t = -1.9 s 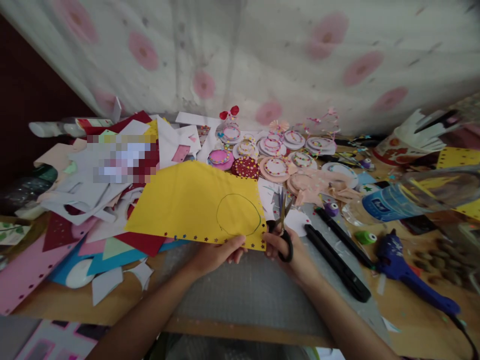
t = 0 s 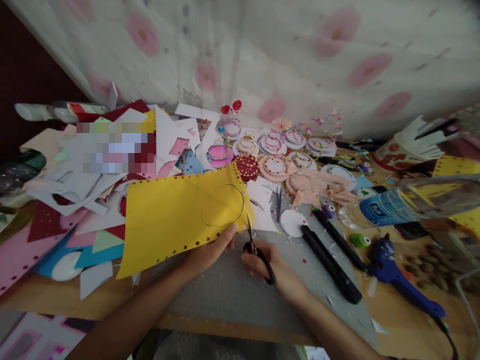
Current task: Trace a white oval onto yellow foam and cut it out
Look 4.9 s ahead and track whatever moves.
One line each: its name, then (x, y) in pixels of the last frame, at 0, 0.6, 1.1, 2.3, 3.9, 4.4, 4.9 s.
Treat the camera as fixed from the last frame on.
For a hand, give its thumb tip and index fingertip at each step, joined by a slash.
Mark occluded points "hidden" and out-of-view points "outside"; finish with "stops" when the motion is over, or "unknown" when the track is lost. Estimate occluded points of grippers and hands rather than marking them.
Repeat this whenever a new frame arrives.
yellow foam sheet with traced oval: (185, 216) (184, 215) (188, 214) (199, 206) hidden hidden (194, 229)
black-handled scissors: (253, 249) (253, 247) (255, 246) (261, 242) (266, 242) stops
left hand: (234, 224)/(229, 247) (234, 223)/(228, 247) (238, 229)/(229, 251) (215, 218)/(222, 240) unknown
right hand: (239, 253)/(250, 267) (238, 250)/(252, 269) (240, 250)/(250, 265) (250, 242)/(249, 258) (261, 236)/(253, 254) stops

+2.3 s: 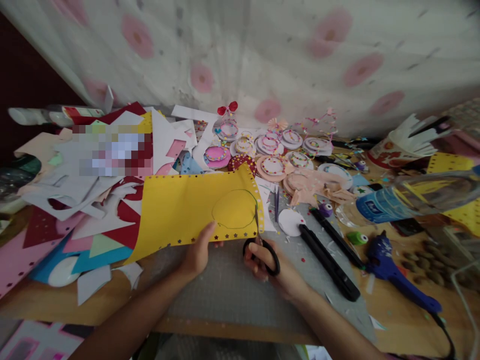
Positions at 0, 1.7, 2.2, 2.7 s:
yellow foam sheet with traced oval: (197, 208) hidden hidden (192, 231)
right hand: (247, 243)/(247, 259) (258, 237)/(251, 255) stops

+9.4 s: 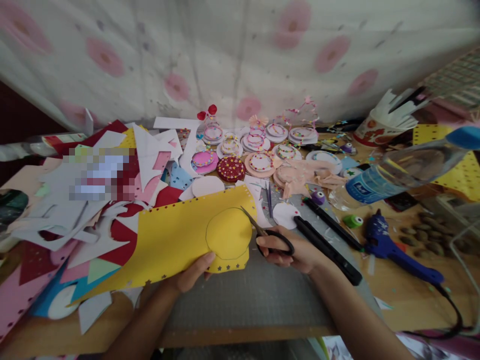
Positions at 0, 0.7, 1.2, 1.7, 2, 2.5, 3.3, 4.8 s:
yellow foam sheet with traced oval: hidden (192, 232) (192, 232) (192, 232) (191, 230) (192, 231) (185, 226) (194, 207)
black-handled scissors: (263, 233) (262, 235) (261, 236) (261, 236) (261, 237) (261, 239) (262, 241) (259, 258)
right hand: (256, 239)/(265, 252) (256, 240)/(263, 254) (257, 241)/(264, 255) (256, 242)/(264, 257) (256, 244)/(263, 258) (257, 245)/(264, 261) (255, 250)/(267, 261) (255, 276)/(262, 284)

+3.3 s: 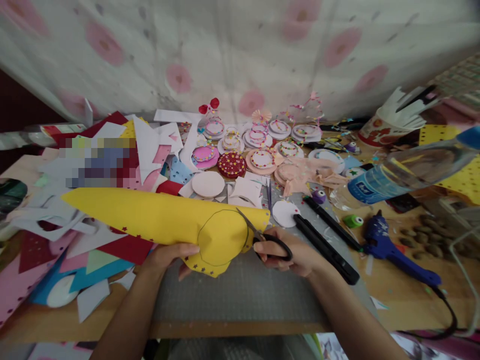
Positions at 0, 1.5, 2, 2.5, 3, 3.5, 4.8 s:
yellow foam sheet with traced oval: (184, 220) (194, 202) (227, 215) (215, 186) (245, 200) (237, 184) (236, 190)
black-handled scissors: (261, 238) (258, 254) (289, 302) (288, 265) (287, 233) (280, 222) (265, 261)
left hand: (199, 246)/(187, 272) (201, 218)/(205, 223) (182, 224)/(191, 219) (208, 218)/(207, 199) (221, 238)/(221, 219) (230, 233)/(233, 241) (216, 231)/(223, 215)
right hand: (254, 246)/(265, 257) (253, 272)/(260, 279) (309, 357)/(284, 325) unknown

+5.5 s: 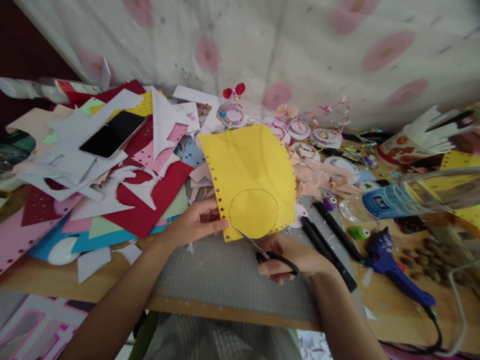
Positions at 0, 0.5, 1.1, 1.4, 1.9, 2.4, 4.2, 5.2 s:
left hand: (230, 224)/(236, 213) (230, 225)/(236, 217) (228, 226)/(235, 216) (229, 226)/(236, 217) (230, 226)/(236, 218) (229, 226)/(236, 218) (233, 226)/(240, 214) (231, 220)/(237, 201)

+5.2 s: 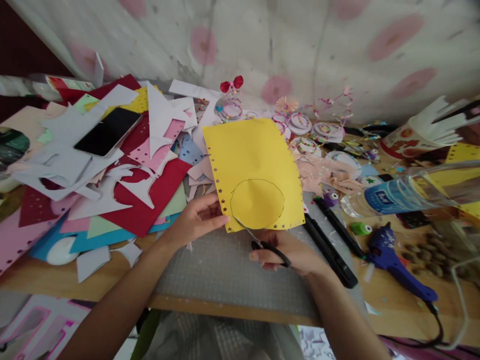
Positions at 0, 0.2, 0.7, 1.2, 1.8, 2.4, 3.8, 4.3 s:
left hand: (229, 219)/(236, 199) (230, 217)/(235, 198) (231, 216)/(234, 201) (235, 221)/(237, 206) (238, 222)/(238, 205) (241, 225)/(240, 211) (243, 232)/(241, 210) (240, 228)/(238, 202)
right hand: (247, 256)/(266, 264) (246, 254)/(264, 263) (246, 256)/(266, 261) (244, 253)/(258, 259) (241, 253)/(254, 261) (238, 252)/(250, 257) (238, 253)/(249, 262) (239, 254)/(252, 264)

